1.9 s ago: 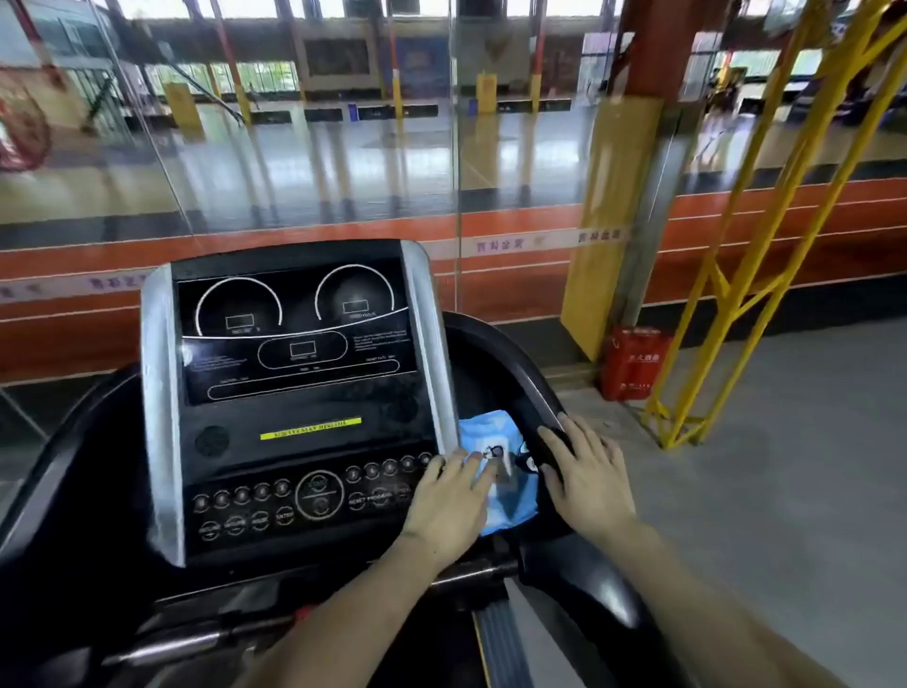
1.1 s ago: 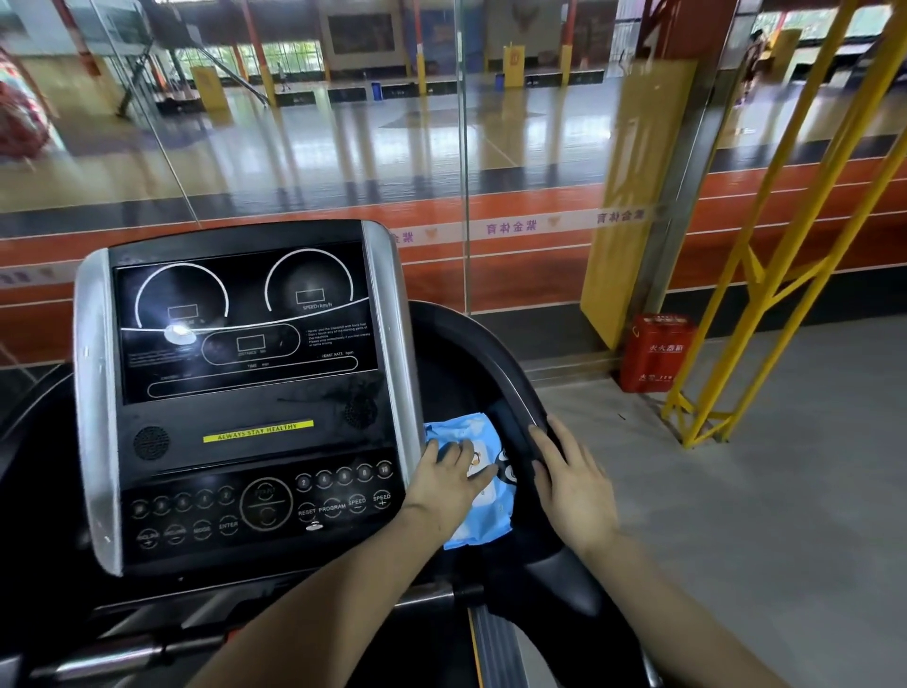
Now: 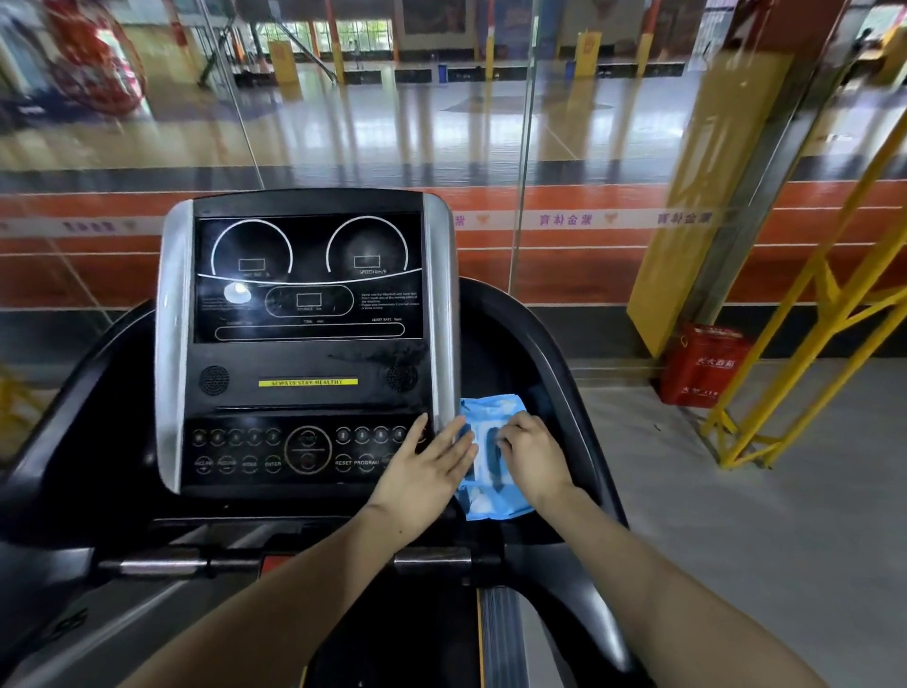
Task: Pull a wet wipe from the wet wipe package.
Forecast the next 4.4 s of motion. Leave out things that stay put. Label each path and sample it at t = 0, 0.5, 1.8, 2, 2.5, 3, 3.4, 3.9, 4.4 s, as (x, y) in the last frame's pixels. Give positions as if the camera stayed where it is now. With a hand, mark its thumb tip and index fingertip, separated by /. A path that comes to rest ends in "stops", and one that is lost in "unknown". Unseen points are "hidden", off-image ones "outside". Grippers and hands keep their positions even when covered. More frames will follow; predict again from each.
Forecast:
white wet wipe: hidden hidden (511, 416) (530, 460) (538, 478) (546, 496) (552, 509) (544, 455) (550, 433)
left hand: (448, 478)/(476, 436) (438, 479)/(471, 436) (433, 482)/(474, 436) (433, 483)/(473, 436) (434, 482)/(475, 437) (433, 483)/(474, 437) (437, 482)/(477, 437) (473, 482)/(504, 445) (480, 445)/(500, 420)
right hand: (506, 438)/(502, 446) (501, 474)/(510, 491) (536, 393)/(536, 399) (538, 414)/(525, 412) (531, 488)/(496, 468) (527, 471)/(497, 429) (531, 461)/(501, 422) (555, 430)/(551, 419) (564, 406)/(562, 408)

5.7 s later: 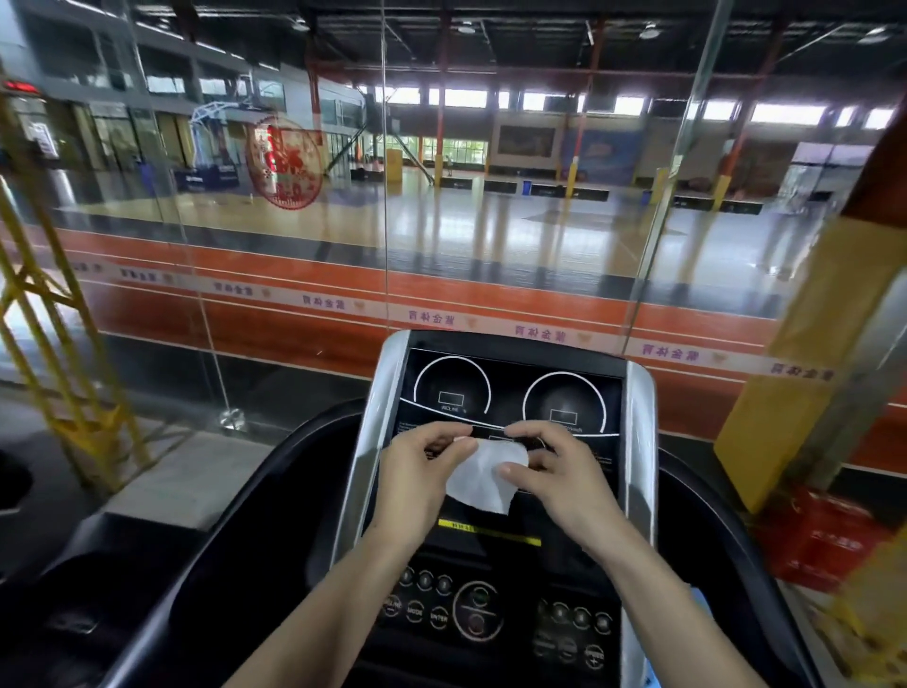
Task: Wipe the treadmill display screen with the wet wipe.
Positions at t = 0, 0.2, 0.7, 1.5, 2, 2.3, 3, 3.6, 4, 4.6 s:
white wet wipe: (485, 474) (448, 447) (419, 414) (414, 399) (416, 388) (414, 354) (412, 379) (413, 362) (419, 360) (448, 366)
left hand: (473, 439)/(474, 427) (442, 420)/(443, 404) (414, 384)/(410, 391) (402, 375)/(419, 392) (383, 363)/(405, 376) (384, 391)/(388, 359) stops
right hand: (498, 468)/(502, 435) (470, 439)/(466, 416) (439, 405)/(439, 404) (420, 404)/(418, 385) (421, 377)/(409, 374) (426, 362)/(420, 361) (405, 414)/(414, 381) (410, 395)/(421, 365) (401, 392)/(418, 355) (428, 394)/(447, 366)

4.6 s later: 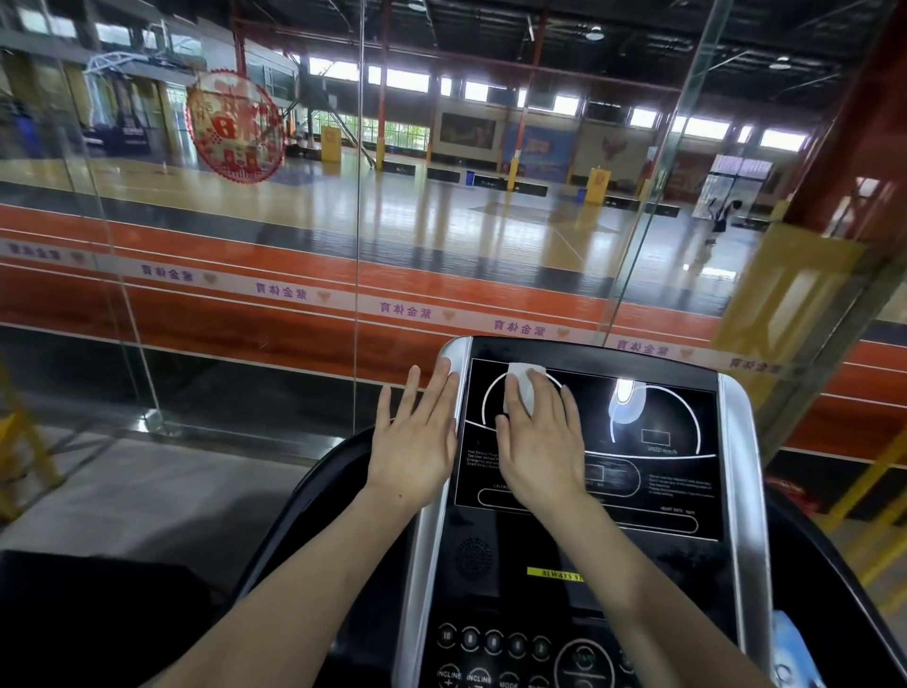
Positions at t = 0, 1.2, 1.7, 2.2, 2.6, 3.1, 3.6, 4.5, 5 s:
white wet wipe: (524, 382) (548, 379) (692, 397) (702, 396) (698, 423) (582, 401) (478, 401) (681, 428) (707, 461)
left hand: (449, 419)/(448, 373) (473, 421)/(464, 376) (576, 414)/(570, 372) (583, 408)/(575, 366) (562, 417)/(554, 378) (473, 425)/(469, 383) (444, 429)/(448, 382) (564, 453)/(566, 406) (590, 467)/(593, 420)
right hand: (505, 416)/(518, 380) (537, 424)/(546, 377) (669, 439)/(688, 396) (679, 434)/(700, 393) (664, 461)/(688, 422) (552, 445)/(576, 401) (463, 457)/(473, 404) (653, 476)/(678, 430) (666, 500)/(696, 458)

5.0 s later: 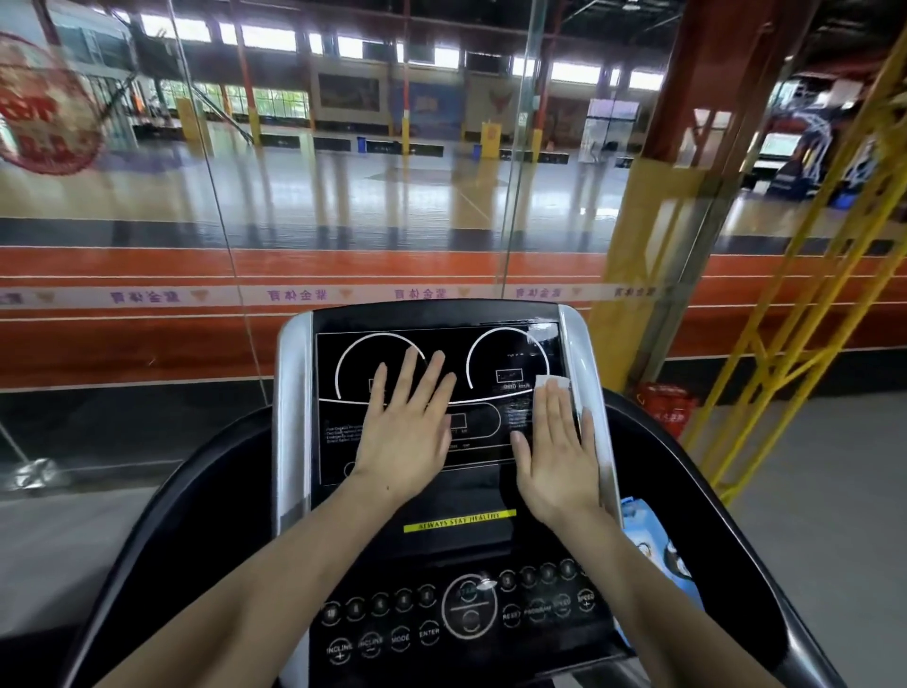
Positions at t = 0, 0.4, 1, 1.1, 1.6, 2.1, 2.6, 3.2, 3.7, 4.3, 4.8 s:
white wet wipe: (553, 387) (453, 385) (330, 423) (334, 432) (493, 400) (557, 420) (435, 427) (352, 460) (327, 468) (324, 454) (324, 467)
left hand: (447, 417)/(446, 372) (370, 420)/(367, 376) (294, 447)/(288, 393) (293, 450)/(290, 396) (405, 439)/(412, 389) (446, 444)/(454, 395) (346, 465)/(350, 415) (288, 486)/(290, 424) (284, 482)/(285, 426) (284, 482)/(284, 423) (290, 434)/(285, 380)
right hand: (522, 430)/(546, 387) (428, 439)/(449, 389) (332, 491)/(330, 431) (342, 497)/(336, 438) (483, 455)/(493, 401) (528, 467)/(552, 420) (414, 488)/(432, 431) (370, 518)/(354, 461) (356, 508)/(328, 466) (355, 494)/(324, 450) (362, 516)/(328, 469)

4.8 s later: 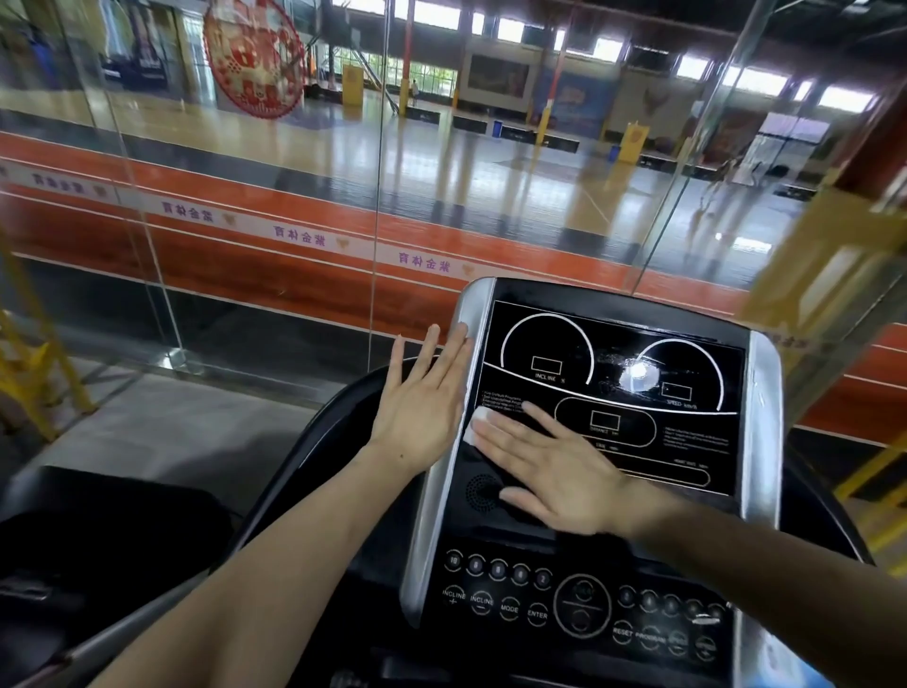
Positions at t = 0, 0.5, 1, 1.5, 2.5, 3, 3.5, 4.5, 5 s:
white wet wipe: (478, 426) (497, 311) (488, 422) (518, 350) (532, 430) (577, 326) (566, 437) (614, 342) (604, 448)
left hand: (457, 386)/(463, 336) (457, 389)/(462, 338) (466, 384)/(464, 337) (472, 386)/(465, 339) (479, 402)/(484, 365) (525, 388)/(524, 348) (530, 389)/(525, 350) (545, 391)/(546, 354) (563, 400)/(565, 364)
right hand: (504, 483)/(481, 429) (513, 365)/(501, 314) (524, 466)/(495, 421) (540, 401)/(523, 353) (562, 482)/(538, 429) (602, 376)/(583, 327) (600, 491)/(574, 436) (639, 400)/(620, 347) (641, 501)/(614, 448)

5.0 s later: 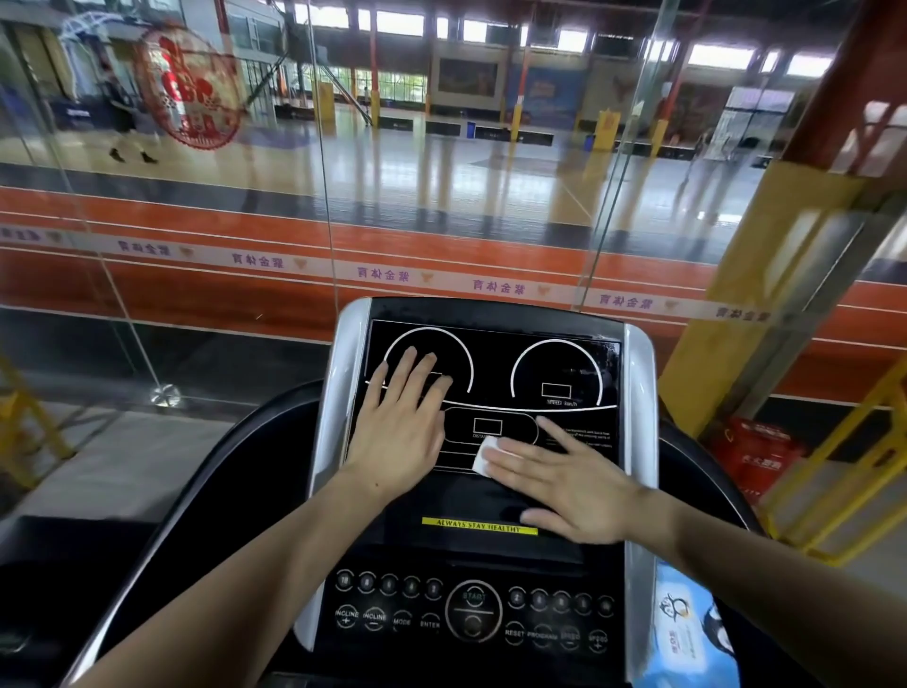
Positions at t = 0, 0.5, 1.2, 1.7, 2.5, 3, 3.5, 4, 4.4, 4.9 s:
white wet wipe: (486, 455) (509, 401) (533, 420) (553, 346) (597, 361) (601, 355) (596, 421) (594, 459) (503, 449) (537, 444)
left hand: (437, 413)/(441, 377) (456, 410)/(460, 373) (470, 401)/(474, 367) (478, 399)/(483, 364) (510, 395)/(514, 359) (514, 377)/(520, 335) (508, 396)/(514, 355) (484, 427)/(491, 390) (453, 446)/(460, 407) (409, 467)/(418, 426)
right hand: (522, 504)/(494, 454) (536, 454)/(516, 403) (560, 477)/(539, 422) (576, 399)/(562, 345) (582, 420)/(599, 370) (576, 395)/(600, 355) (571, 469)/(594, 422) (579, 503)/(588, 459) (489, 499)/(503, 449) (510, 488)/(533, 446)

